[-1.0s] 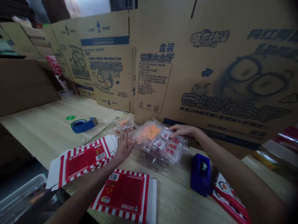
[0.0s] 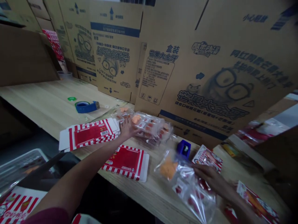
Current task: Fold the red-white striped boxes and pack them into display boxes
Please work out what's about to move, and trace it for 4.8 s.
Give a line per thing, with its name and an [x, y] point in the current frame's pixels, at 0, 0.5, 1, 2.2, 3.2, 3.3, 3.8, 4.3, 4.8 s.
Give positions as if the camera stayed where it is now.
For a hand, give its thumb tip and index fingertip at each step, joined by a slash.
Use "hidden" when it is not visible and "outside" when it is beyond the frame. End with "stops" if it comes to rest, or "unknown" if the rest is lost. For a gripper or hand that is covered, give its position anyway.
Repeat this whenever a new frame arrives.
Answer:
bunch of clear plastic candy packets: [145, 128] [142, 126] [137, 125] stops
clear plastic candy packet: [185, 185] [168, 197] [169, 199] [161, 181] hidden hidden hidden hidden hidden
red-white striped box: [126, 161] [126, 161] [125, 161] [126, 172] [129, 166] [134, 172] [131, 208] [125, 219] [122, 219]
right hand: [192, 169]/[188, 170] [177, 182]/[174, 184] [165, 174]/[163, 175] [149, 172]/[145, 167] [149, 184]/[156, 190] [150, 182]/[157, 190] [153, 193]/[154, 184] [149, 193]/[151, 190] [144, 191]/[143, 194]

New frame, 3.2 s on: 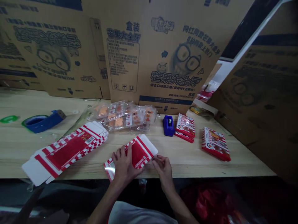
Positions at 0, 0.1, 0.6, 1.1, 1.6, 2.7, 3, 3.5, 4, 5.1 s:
red-white striped box: [132, 157] [139, 158] [151, 182] [151, 191] [146, 192] [147, 193] [149, 191] [147, 178] [149, 178] [157, 190]
left hand: [142, 168]/[131, 145] [145, 168]/[133, 145] [143, 169]/[140, 155] [140, 166]/[136, 172] [137, 167]/[137, 172] [138, 166]/[138, 170] [138, 166]/[138, 171] [140, 162]/[137, 164] [141, 161]/[139, 163] [153, 162]/[151, 165]
right hand: [155, 160]/[162, 161] [155, 158]/[162, 160] [160, 164]/[158, 158] [158, 166]/[158, 163] [154, 166]/[154, 169] [153, 166]/[153, 167] [156, 165]/[154, 164] [167, 129]/[172, 127] [171, 128]/[171, 130] [157, 163]/[160, 162]

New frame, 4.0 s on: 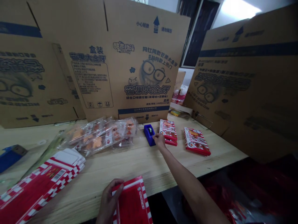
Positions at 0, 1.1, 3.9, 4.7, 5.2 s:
red-white striped box: [132, 204] [141, 221] [170, 129] stops
red-white striped box: [37, 187] [37, 187] [122, 185] [132, 190] [131, 190]
left hand: [124, 184]/[123, 186] [137, 181]/[135, 185] [123, 194]/[110, 167] [133, 193]/[121, 171] [125, 187]/[126, 178]
right hand: [154, 136]/[154, 138] [140, 181]/[143, 179] [130, 177]/[128, 165] [146, 166]/[132, 175] [140, 165]/[136, 165]

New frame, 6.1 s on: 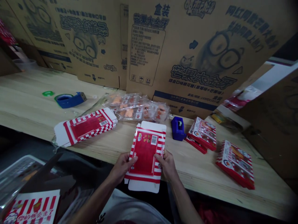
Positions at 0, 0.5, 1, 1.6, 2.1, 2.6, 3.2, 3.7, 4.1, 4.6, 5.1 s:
red-white striped box: [146, 156] [144, 177] [144, 180] [144, 185] [145, 184] [149, 168] [146, 168] [146, 176] [145, 183] [134, 180] [136, 180]
left hand: [139, 156]/[142, 156] [140, 156]/[139, 141] [141, 147]/[139, 143] [142, 152]/[142, 154] [143, 153]/[141, 156] [145, 155]/[143, 153] [143, 153]/[143, 151] [144, 153]/[144, 151] [145, 152]/[144, 153] [153, 153]/[152, 152] [154, 159]/[154, 158]
right hand: [155, 155]/[154, 149] [159, 154]/[161, 145] [159, 152]/[160, 146] [158, 156]/[158, 157] [159, 155]/[159, 157] [158, 161]/[159, 154] [180, 132]/[181, 134] unknown

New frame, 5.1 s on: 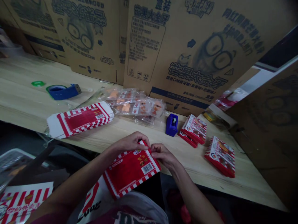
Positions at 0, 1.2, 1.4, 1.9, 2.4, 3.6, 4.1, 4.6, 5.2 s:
red-white striped box: [131, 169] [123, 140] [121, 140] [125, 145] [125, 141] [130, 153] [137, 154] [145, 156] [140, 173]
clear plastic candy packet: hidden [123, 97] [124, 98] [136, 106] [162, 149] [162, 155] hidden hidden hidden
left hand: [149, 150]/[149, 150] [135, 148]/[141, 138] [136, 143]/[140, 133] [127, 155]/[136, 135] [131, 152]/[136, 129] [133, 163]/[140, 142] unknown
right hand: [150, 157]/[149, 154] [116, 88]/[117, 88] [117, 90]/[118, 91] [136, 92]/[134, 91] [164, 134]/[160, 130] [172, 155]/[168, 150] unknown

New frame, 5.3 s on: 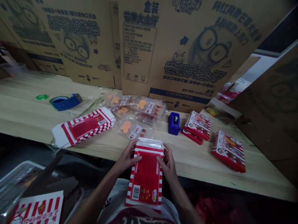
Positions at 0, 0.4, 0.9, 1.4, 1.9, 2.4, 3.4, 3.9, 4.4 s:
red-white striped box: [146, 174] [147, 176] [146, 177] [145, 181] [145, 181] [145, 181] [145, 164] [146, 161] [147, 177]
left hand: [142, 157]/[140, 140] [145, 160]/[144, 150] [143, 149]/[142, 153] [144, 152]/[144, 153] [143, 151]/[142, 150] [142, 151]/[142, 153] [141, 149]/[139, 152] [142, 148]/[140, 150] [145, 149]/[144, 152]
right hand: [158, 156]/[164, 143] [158, 157]/[158, 152] [158, 152]/[158, 152] [158, 155]/[157, 156] [155, 152]/[157, 151] [158, 152]/[157, 154] [179, 125]/[178, 128] [175, 125]/[174, 128] [176, 130]/[176, 135]

